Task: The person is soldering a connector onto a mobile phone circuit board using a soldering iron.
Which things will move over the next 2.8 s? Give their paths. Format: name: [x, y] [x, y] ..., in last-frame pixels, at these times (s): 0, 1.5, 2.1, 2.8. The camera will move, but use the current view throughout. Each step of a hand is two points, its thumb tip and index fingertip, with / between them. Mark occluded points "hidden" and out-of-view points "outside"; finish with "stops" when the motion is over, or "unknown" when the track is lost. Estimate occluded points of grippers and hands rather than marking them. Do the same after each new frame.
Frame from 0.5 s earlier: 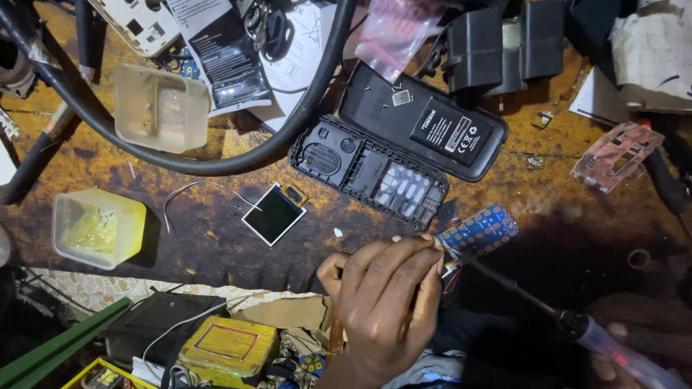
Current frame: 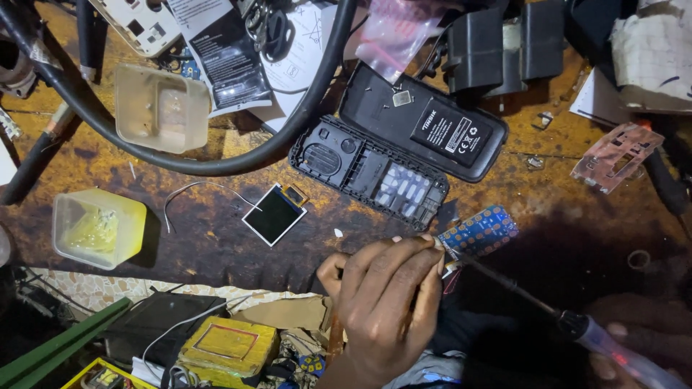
soldering iron with translucent handle: [578, 327] [586, 329] [585, 327] [570, 312]
blue phone circuit board: [476, 234] [476, 234] [478, 233] [487, 251]
left hand: [440, 260]/[438, 253] [442, 257]/[437, 254] [443, 259]/[438, 254] [448, 275]/[444, 264]
right hand: [625, 332]/[617, 369] [609, 363]/[616, 388] [621, 355]/[606, 361] [600, 310]/[595, 350]

